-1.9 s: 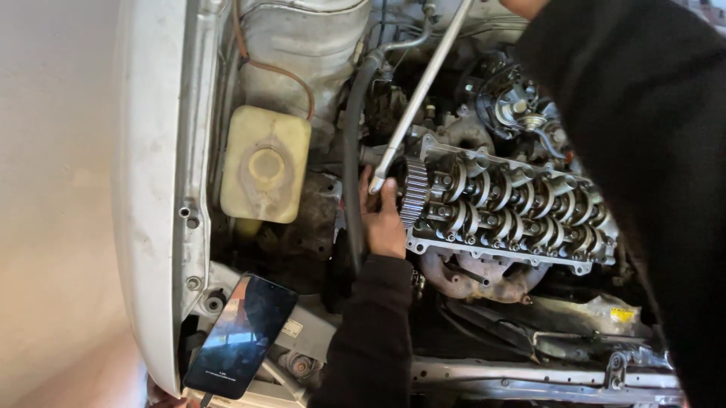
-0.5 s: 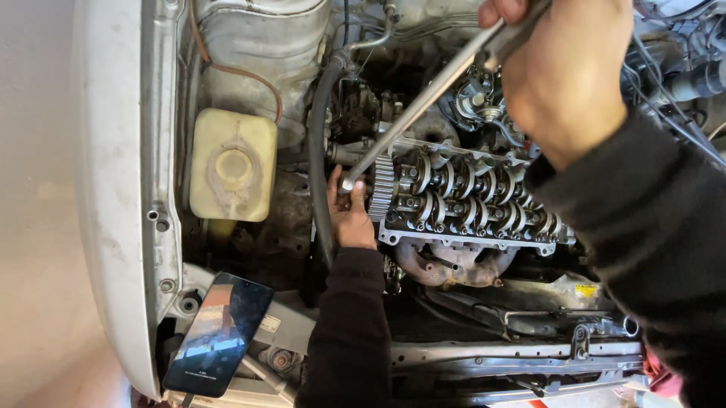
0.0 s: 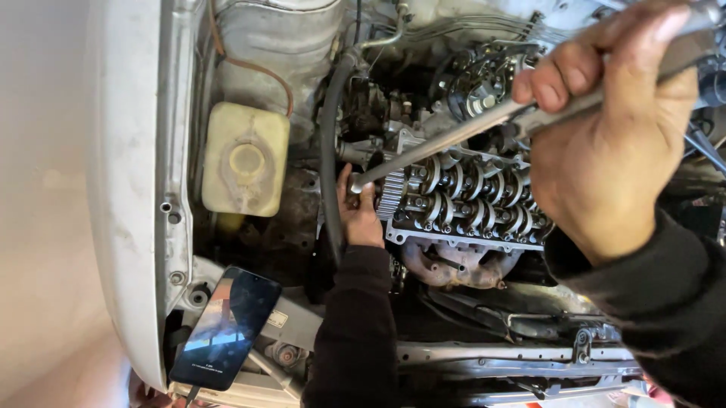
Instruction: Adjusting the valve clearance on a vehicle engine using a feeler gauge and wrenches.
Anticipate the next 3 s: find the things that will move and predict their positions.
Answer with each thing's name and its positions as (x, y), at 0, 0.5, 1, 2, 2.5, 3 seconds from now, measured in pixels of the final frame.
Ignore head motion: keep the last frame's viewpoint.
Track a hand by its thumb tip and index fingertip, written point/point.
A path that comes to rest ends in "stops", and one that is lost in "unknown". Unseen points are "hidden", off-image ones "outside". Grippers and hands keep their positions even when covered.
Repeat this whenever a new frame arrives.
long steel breaker bar: (490, 118) (478, 209) (474, 257) (431, 293) (459, 92) (429, 74)
steel feeler gauge set: (607, 88) hidden hidden hidden (549, 52) (507, 15)
left hand: (369, 185)/(349, 167) (369, 185)/(351, 169) (368, 187)/(347, 171) (370, 186)/(349, 179) (367, 183)/(360, 186) (364, 190)/(346, 172)
right hand: (636, 52)/(599, 85) (662, 247)/(610, 239) (632, 376)/(584, 332) (508, 389)/(493, 386) (593, 57)/(559, 84) outside

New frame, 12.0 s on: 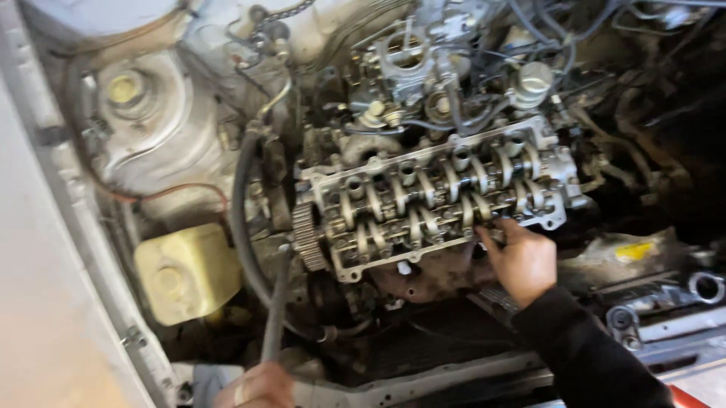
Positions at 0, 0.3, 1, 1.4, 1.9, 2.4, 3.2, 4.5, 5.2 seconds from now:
long steel breaker bar: (276, 320) (272, 324) outside outside stops
steel feeler gauge set: hidden hidden (574, 407) outside outside outside outside outside outside
left hand: (275, 407)/(285, 406) outside outside outside outside outside outside outside unknown
right hand: (479, 228)/(499, 228) (484, 232)/(505, 231) (605, 397)/(544, 347) outside outside outside outside outside outside

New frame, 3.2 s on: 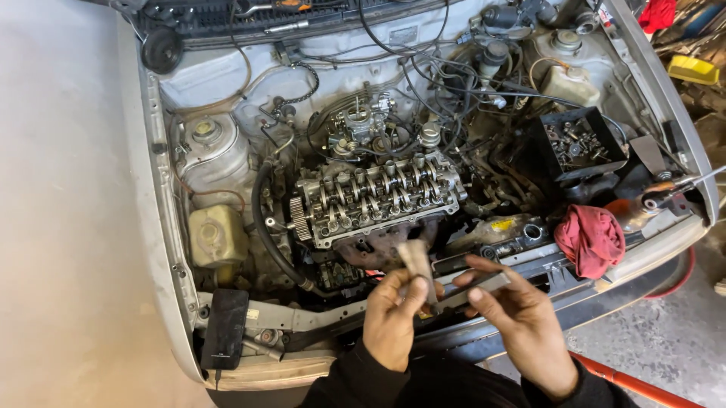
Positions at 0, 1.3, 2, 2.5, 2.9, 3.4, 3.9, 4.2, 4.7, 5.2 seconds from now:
steel feeler gauge set: (431, 289) (472, 293) (478, 285) (483, 282) (481, 284) (484, 283) (488, 284) (492, 286) (497, 285) (497, 281)
left hand: (426, 283)/(433, 281) (455, 256)/(449, 267) (461, 258)/(465, 263) (452, 244)/(462, 261) (470, 260)/(471, 271) (475, 262)/(470, 270) (485, 267)/(487, 272) (466, 252)/(468, 275) (468, 250)/(476, 266) (470, 262)/(469, 264)
right hand: (473, 294)/(470, 261) (479, 291)/(455, 298) (480, 287)/(451, 276) (490, 284)/(457, 269) (491, 286)/(459, 281) (492, 285)/(461, 278) (492, 288)/(462, 283) (499, 282)/(467, 275) (498, 278)/(469, 273) (500, 273)/(469, 273)

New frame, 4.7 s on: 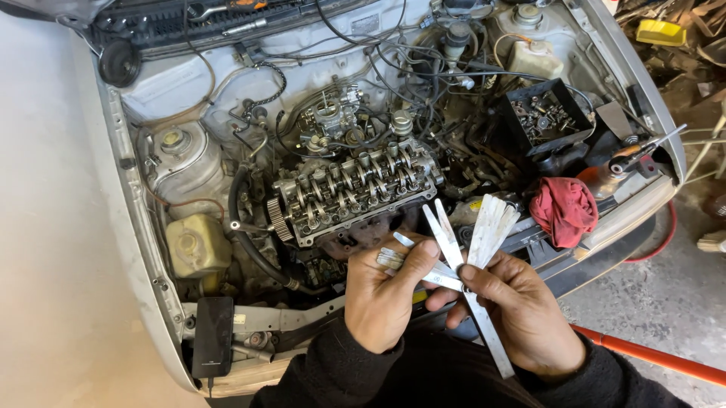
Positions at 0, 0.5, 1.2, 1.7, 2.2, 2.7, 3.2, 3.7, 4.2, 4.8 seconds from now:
steel feeler gauge set: (466, 279) (466, 275) (467, 276) (458, 268) (434, 265) (413, 297) (397, 235) (393, 241) stops
left hand: (431, 248)/(441, 262) (436, 258)/(435, 260) (420, 262)/(412, 272) (440, 270)/(429, 269) (416, 244)/(414, 245) (400, 288)/(398, 291) (393, 230)/(394, 230) (383, 223)/(385, 223) stops
right hand: (468, 270)/(441, 267) (469, 265)/(440, 268) (476, 257)/(448, 252) (465, 253)/(438, 245) (475, 284)/(445, 256) (442, 317)/(416, 283) (396, 238)/(394, 238) (386, 232)/(381, 236) stops

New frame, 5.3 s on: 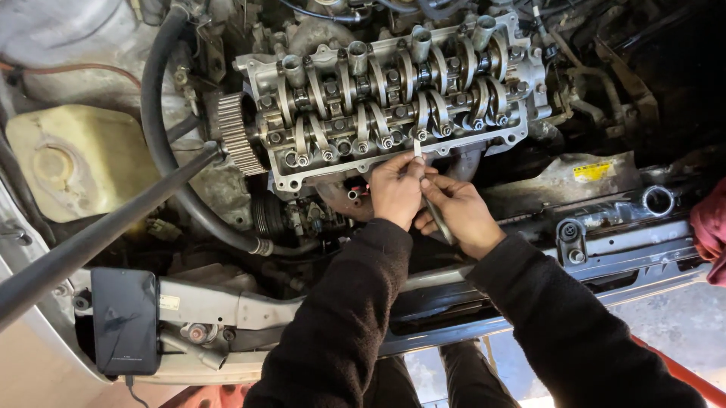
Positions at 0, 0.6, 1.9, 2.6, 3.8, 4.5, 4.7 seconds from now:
steel feeler gauge set: (430, 198) (432, 202) (419, 163) (425, 185) (426, 154) (433, 148) (434, 147)
left hand: (421, 160)/(427, 157) (423, 159)/(430, 158) (417, 158)/(423, 157) (421, 156)/(428, 154) (426, 163)/(430, 160) (434, 154)/(436, 150) (435, 151)/(438, 147)

